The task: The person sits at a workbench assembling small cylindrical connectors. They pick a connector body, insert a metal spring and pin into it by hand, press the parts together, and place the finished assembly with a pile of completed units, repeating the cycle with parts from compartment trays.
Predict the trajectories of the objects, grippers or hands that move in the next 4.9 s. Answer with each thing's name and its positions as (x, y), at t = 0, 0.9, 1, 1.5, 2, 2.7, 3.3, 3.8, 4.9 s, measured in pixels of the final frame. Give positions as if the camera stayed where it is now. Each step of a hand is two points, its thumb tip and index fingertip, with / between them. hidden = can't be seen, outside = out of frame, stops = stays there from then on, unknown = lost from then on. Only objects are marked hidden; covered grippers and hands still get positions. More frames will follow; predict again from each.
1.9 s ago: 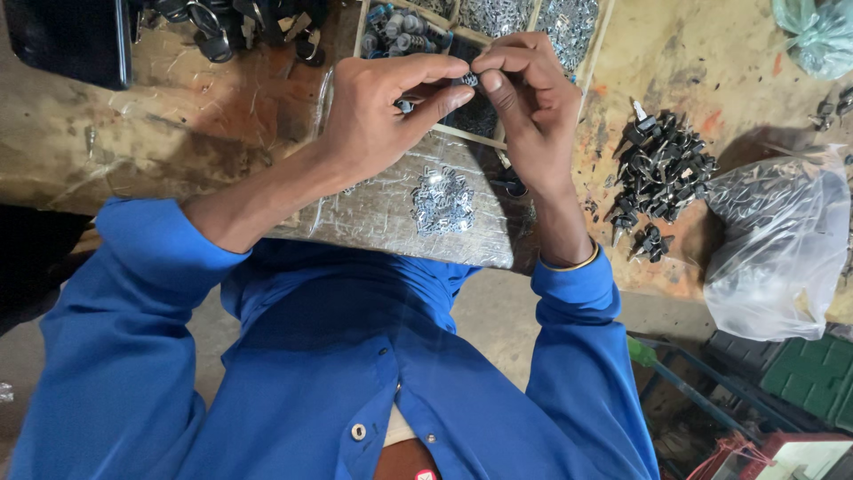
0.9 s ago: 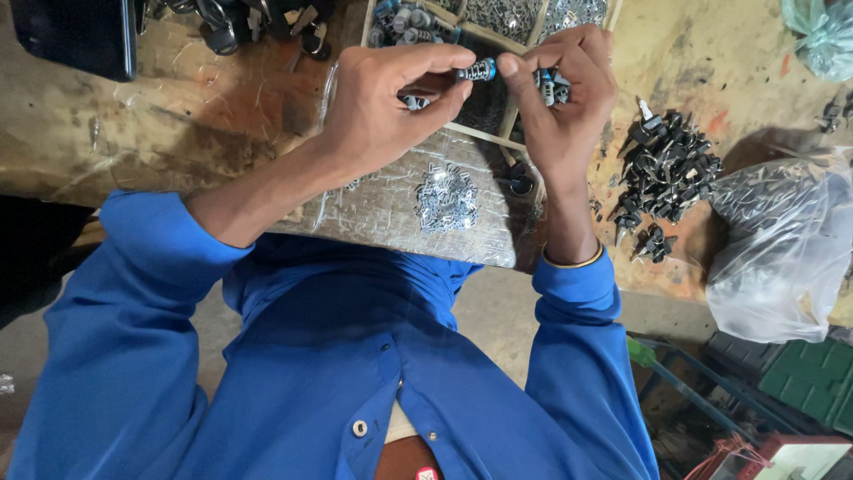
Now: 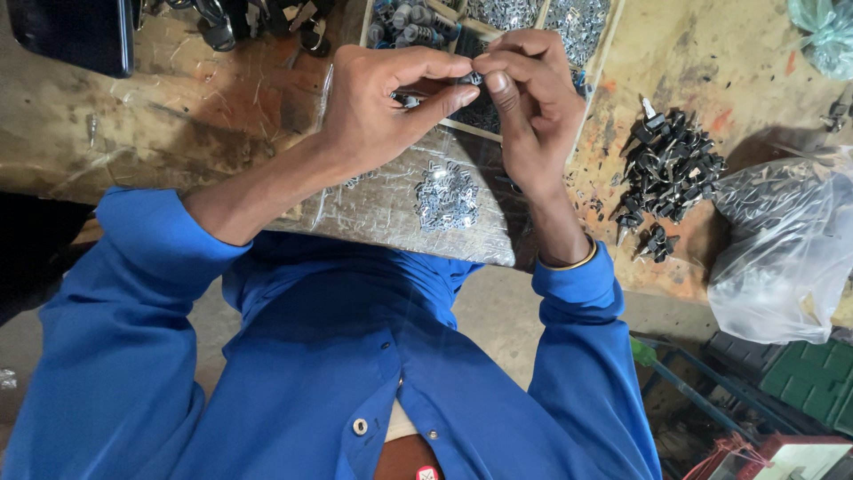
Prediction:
right hand: (484, 77)/(480, 63) (507, 77)/(510, 60) (515, 67)/(526, 52) (484, 86)/(483, 74) (486, 86)/(492, 72) (499, 83)/(503, 72) (509, 66)/(516, 48) (484, 91)/(486, 75) (500, 85)/(501, 70)

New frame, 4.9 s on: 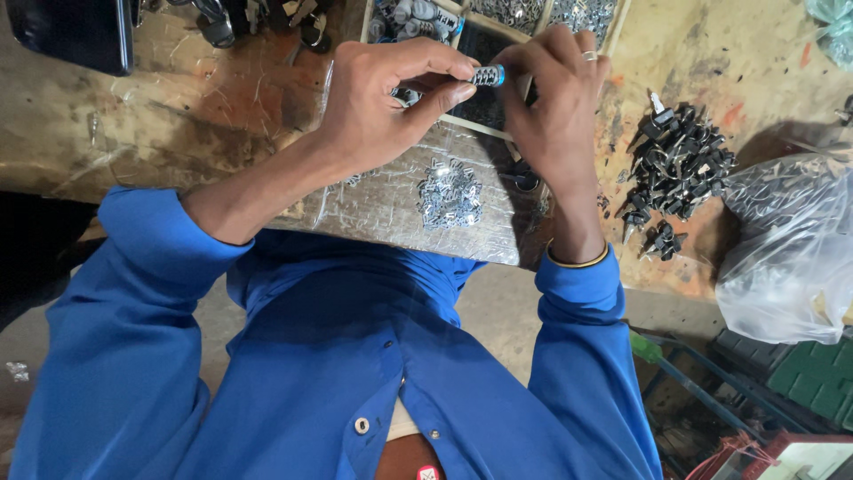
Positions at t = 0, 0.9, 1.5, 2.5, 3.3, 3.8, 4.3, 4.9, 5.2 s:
small grey slotted cylinder with blue end: (485, 76) (482, 80) (485, 81) (479, 78) (484, 78) (469, 78) (453, 117) (396, 253) (391, 255)
left hand: (465, 86)/(469, 68) (468, 92)/(468, 73) (467, 93)/(469, 77) (468, 90)/(468, 76) (467, 88)/(468, 71) (447, 86)/(441, 72) (418, 124)/(425, 107) (388, 265)/(390, 239) (383, 267)/(384, 245)
right hand: (504, 79)/(505, 64) (494, 70)/(494, 63) (506, 71)/(557, 10) (496, 80)/(559, 15) (513, 67)/(514, 42) (540, 175)/(548, 164) (521, 218)/(537, 203) (488, 244)/(532, 206) (490, 251)/(538, 218)

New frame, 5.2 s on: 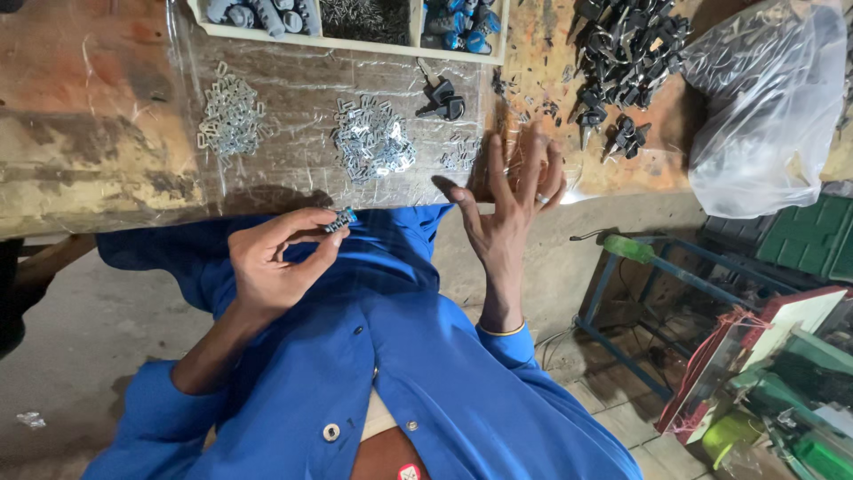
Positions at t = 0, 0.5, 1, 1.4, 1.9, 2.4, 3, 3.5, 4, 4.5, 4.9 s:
small grey slotted cylinder with blue end: (340, 220) (333, 218) (334, 215) (335, 215) (334, 215) (335, 214) (336, 209) (349, 198) (346, 197) (282, 191) (329, 190)
left hand: (336, 235)/(328, 211) (326, 230)/(318, 211) (330, 226)/(322, 209) (330, 226)/(320, 209) (330, 225)/(321, 206) (329, 223)/(322, 206) (331, 220)/(322, 200) (344, 211)/(338, 191) (343, 210)/(337, 192) (284, 208)/(268, 190) (327, 211)/(317, 189)
right hand: (447, 190)/(490, 141) (511, 149)/(529, 126) (493, 176)/(515, 154) (492, 181)/(515, 150) (495, 169)/(518, 126) (517, 161)/(520, 147) (421, 214)/(425, 210) (377, 208)/(382, 199) (363, 205)/(362, 193) (315, 181)/(316, 152) (359, 222)/(354, 213)

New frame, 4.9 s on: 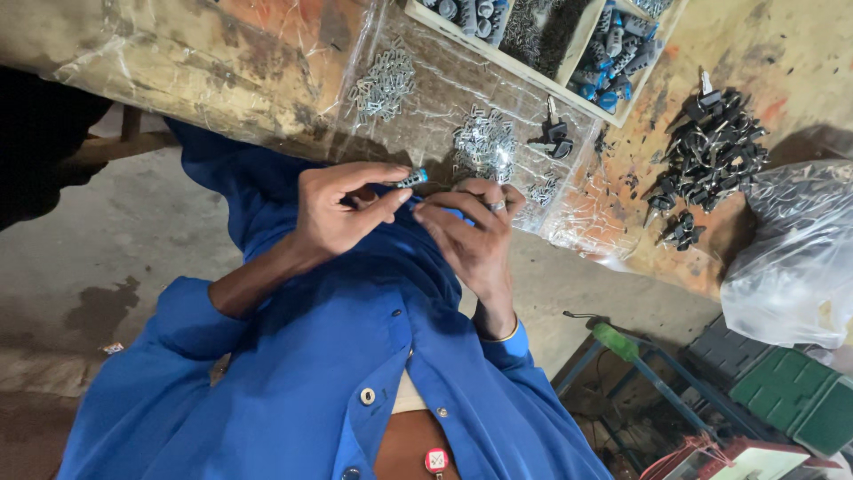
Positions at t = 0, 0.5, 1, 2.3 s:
small grey slotted cylinder with blue end: (411, 179) (423, 184) stops
left hand: (401, 196)/(400, 174) (412, 199)/(412, 175) (415, 201)/(418, 181) (414, 203)/(417, 180)
right hand: (423, 217)/(425, 207) (440, 196)/(455, 183) (435, 203)/(457, 192) (436, 202)/(456, 176)

